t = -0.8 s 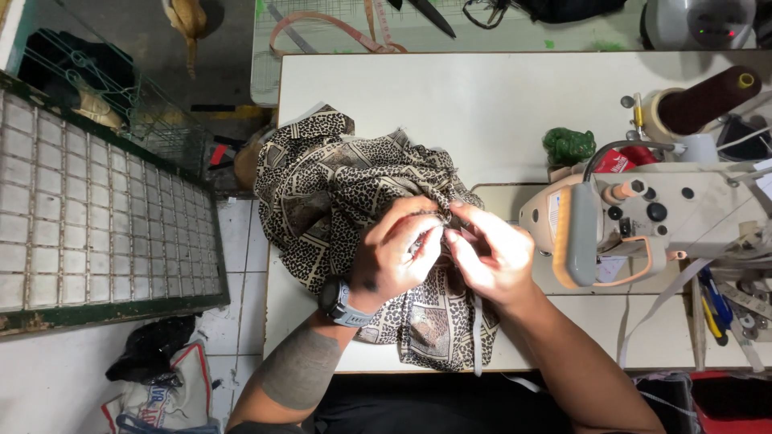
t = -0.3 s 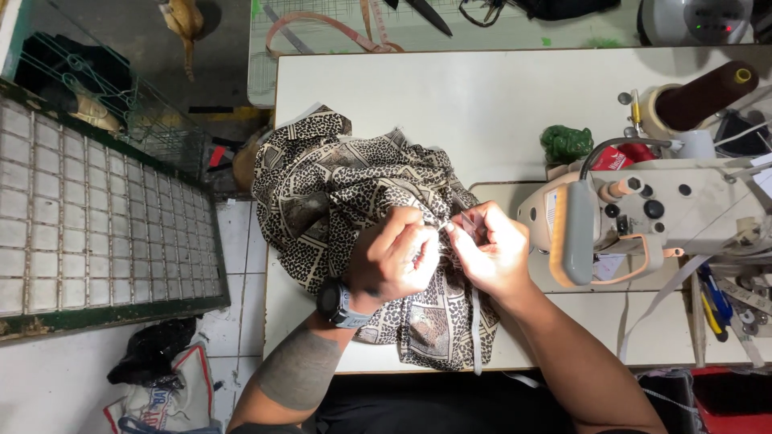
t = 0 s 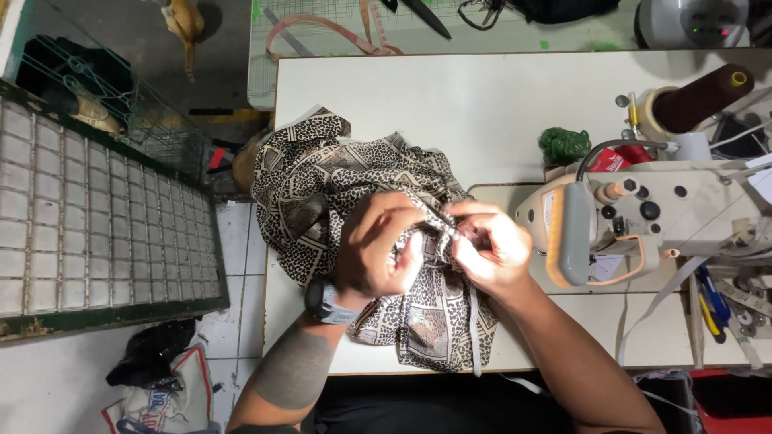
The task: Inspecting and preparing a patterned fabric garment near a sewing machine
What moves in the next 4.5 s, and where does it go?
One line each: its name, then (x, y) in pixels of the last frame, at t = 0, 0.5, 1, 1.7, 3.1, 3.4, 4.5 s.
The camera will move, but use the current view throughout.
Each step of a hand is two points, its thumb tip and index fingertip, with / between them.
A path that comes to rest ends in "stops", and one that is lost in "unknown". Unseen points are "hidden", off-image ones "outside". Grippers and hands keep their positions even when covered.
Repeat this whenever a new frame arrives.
left hand: (409, 229)/(424, 221) (417, 226)/(423, 228) (428, 238)/(445, 243) (419, 211)/(436, 202) (429, 220)/(432, 214) (426, 220)/(429, 219) (421, 210)/(427, 213)
right hand: (449, 230)/(455, 234) (453, 233)/(451, 226) (456, 244)/(456, 246) (446, 230)/(444, 225) (439, 222)/(445, 216) (438, 220)/(443, 219) (443, 226)/(439, 208)

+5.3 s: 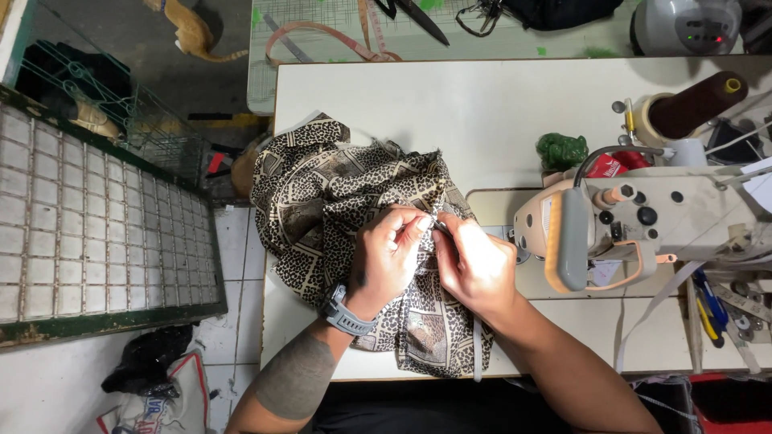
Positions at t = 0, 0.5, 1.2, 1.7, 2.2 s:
left hand: (417, 219)/(423, 218) (425, 221)/(428, 228) (417, 223)/(421, 229) (419, 220)/(421, 234) (434, 229)/(425, 231)
right hand: (439, 231)/(438, 215) (443, 233)/(438, 217) (437, 231)/(440, 222) (449, 223)/(452, 225) (448, 223)/(454, 232)

